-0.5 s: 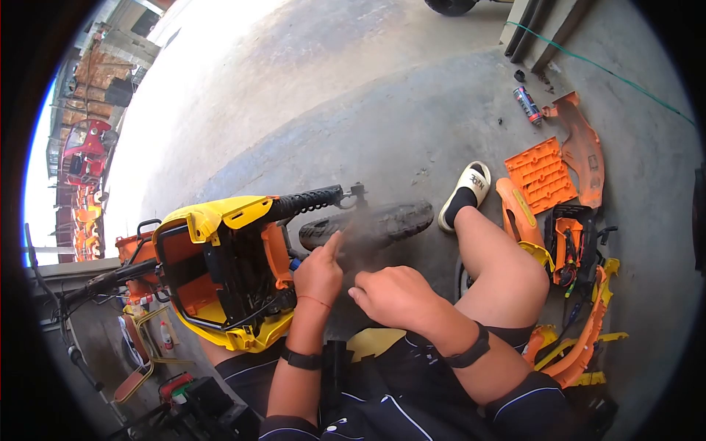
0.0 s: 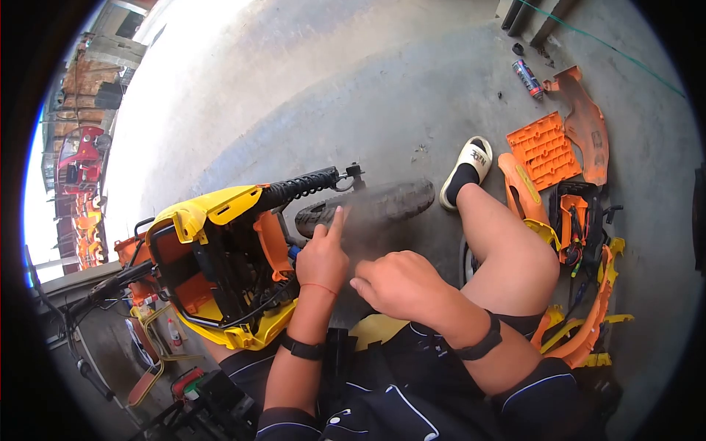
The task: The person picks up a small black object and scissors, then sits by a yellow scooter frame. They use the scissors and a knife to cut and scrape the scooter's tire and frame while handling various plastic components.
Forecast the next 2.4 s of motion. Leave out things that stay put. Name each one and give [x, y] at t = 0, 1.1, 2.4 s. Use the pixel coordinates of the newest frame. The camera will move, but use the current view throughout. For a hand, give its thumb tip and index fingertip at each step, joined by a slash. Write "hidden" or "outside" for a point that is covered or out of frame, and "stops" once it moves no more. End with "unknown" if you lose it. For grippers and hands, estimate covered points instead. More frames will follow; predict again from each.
right hand: [360, 283]/[374, 283] [349, 287]/[363, 282] [365, 253]/[374, 254]

